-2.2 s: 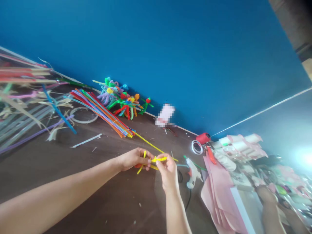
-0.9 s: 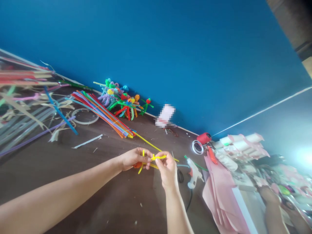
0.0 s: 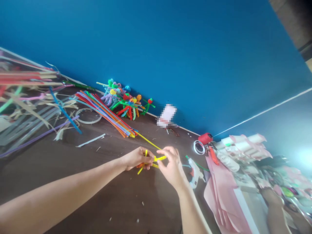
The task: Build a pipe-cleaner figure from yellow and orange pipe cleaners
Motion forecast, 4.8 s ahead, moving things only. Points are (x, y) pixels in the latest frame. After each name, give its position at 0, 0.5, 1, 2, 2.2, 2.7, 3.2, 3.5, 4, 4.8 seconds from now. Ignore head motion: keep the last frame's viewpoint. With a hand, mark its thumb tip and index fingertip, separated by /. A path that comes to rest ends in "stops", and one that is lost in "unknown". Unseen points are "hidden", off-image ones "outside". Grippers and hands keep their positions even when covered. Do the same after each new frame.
yellow and orange pipe-cleaner figure: (150, 161) (149, 161) (149, 161) (149, 161) (149, 161) (149, 161) (147, 160) (146, 159) (147, 155) (146, 152)
left hand: (156, 160)/(153, 161) (155, 161)/(153, 163) (156, 160)/(152, 164) (155, 160)/(153, 163) (156, 161)/(153, 164) (155, 160)/(152, 163) (155, 157)/(150, 161) (154, 157)/(151, 159) (152, 150)/(151, 152) (151, 150)/(151, 150)
right hand: (162, 160)/(158, 153) (159, 159)/(154, 159) (158, 158)/(154, 158) (158, 155)/(156, 157) (156, 157)/(156, 159) (157, 158)/(158, 161) (155, 157)/(157, 161) (154, 156)/(156, 160) (171, 148)/(169, 147) (153, 141)/(150, 142)

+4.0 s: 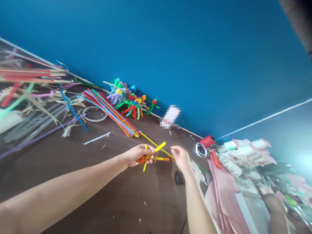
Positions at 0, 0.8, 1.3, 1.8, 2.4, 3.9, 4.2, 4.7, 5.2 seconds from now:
white hot glue gun: (198, 174) (198, 174) (198, 174) (198, 174) (198, 174) (198, 178) (198, 175) (178, 160) (174, 156)
left hand: (156, 151)/(154, 153) (154, 150)/(155, 150) (155, 147)/(152, 147) (154, 145)/(153, 144) (156, 146)/(155, 145) (155, 147)/(151, 146) (156, 148)/(153, 147) (155, 147)/(153, 147) (156, 148)/(153, 150)
right hand: (174, 149)/(172, 148) (156, 141)/(153, 142) (167, 152)/(162, 149) (169, 153)/(164, 151) (169, 152)/(165, 152) (201, 177)/(203, 186) (197, 178)/(196, 183) (179, 172)/(181, 170) (175, 167)/(177, 167)

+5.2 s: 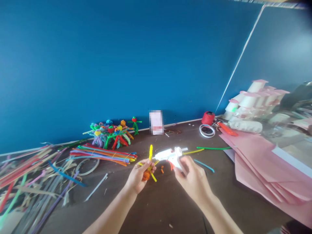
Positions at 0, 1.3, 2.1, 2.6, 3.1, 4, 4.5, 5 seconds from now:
long yellow pipe cleaner: (184, 154) (184, 156) (184, 162) (194, 179) (194, 174) (195, 191) (196, 193) (198, 193)
white hot glue gun: (172, 157) (218, 165) stops
right hand: (178, 168)/(180, 166) (159, 157)/(156, 157) (158, 162)/(155, 165) (159, 162)/(155, 162) (158, 165)/(155, 166) (156, 164)/(154, 164) (155, 165)/(154, 166) (156, 165)/(154, 167)

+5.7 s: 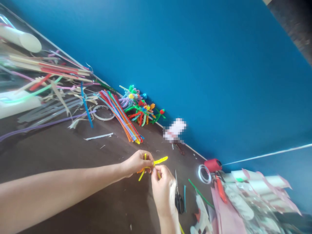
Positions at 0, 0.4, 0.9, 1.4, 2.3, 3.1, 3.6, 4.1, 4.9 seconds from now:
long yellow pipe cleaner: (181, 229) (196, 213) (164, 170) (179, 179) (214, 202) hidden hidden hidden (181, 204)
left hand: (156, 164)/(153, 164) (153, 169)/(152, 170) (158, 171)/(154, 172) (155, 162)/(153, 164) (155, 173)/(156, 173) (155, 160)/(153, 161) (153, 169)/(155, 172) (156, 161)/(153, 159) (149, 163)/(149, 164)
right hand: (157, 170)/(154, 170) (158, 170)/(155, 172) (159, 166)/(161, 168) (158, 167)/(155, 173) (159, 168)/(160, 171) (156, 163)/(154, 168) (161, 167)/(159, 169) (160, 160)/(156, 160) (157, 170)/(153, 169)

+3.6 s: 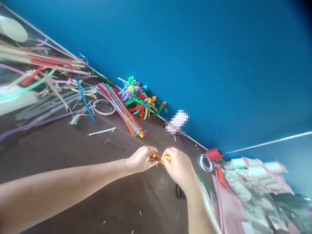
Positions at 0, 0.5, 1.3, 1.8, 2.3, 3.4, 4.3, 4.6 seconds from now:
yellow and orange pipe-cleaner figure: (158, 159) (155, 153) (153, 155) (154, 160) (156, 162) (154, 155) (151, 152) (154, 157)
long yellow pipe cleaner: hidden hidden (186, 191) (191, 208) (174, 188) hidden (181, 192) (189, 198)
left hand: (158, 160)/(160, 163) (160, 152)/(157, 151) (154, 155)/(153, 156) (157, 164)/(157, 159) (157, 164)/(154, 159) (153, 155)/(151, 154) (152, 154)/(152, 150) (155, 159)/(154, 156)
right hand: (165, 158)/(164, 160) (164, 151)/(161, 152) (161, 161)/(157, 160) (161, 162)/(158, 161) (161, 164)/(159, 162) (164, 156)/(161, 159) (157, 160)/(154, 162) (162, 159)/(159, 160)

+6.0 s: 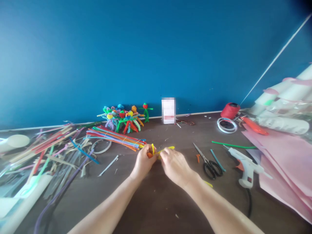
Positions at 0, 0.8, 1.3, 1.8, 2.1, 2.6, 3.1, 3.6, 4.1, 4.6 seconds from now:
yellow and orange pipe-cleaner figure: (156, 154) (158, 157) (161, 160) (156, 153) (156, 154) (162, 161) (157, 154) (156, 154) (158, 157) (159, 162)
long yellow pipe cleaner: (207, 183) (198, 180) (193, 178) (192, 178) (192, 177) (191, 177) (183, 183) (184, 181) (185, 178) (185, 176)
left hand: (158, 154)/(155, 152) (161, 156)/(161, 150) (163, 162)/(162, 153) (159, 152)/(156, 148) (157, 155)/(157, 148) (163, 164)/(165, 153) (156, 153)/(156, 146) (157, 156)/(156, 146) (158, 159)/(158, 146) (157, 164)/(159, 149)
right hand: (165, 157)/(163, 159) (166, 153)/(166, 157) (165, 158)/(165, 158) (163, 155)/(162, 159) (164, 158)/(163, 162) (167, 156)/(168, 155) (160, 155)/(162, 157) (164, 160)/(161, 161) (164, 155)/(161, 157) (164, 158)/(168, 160)

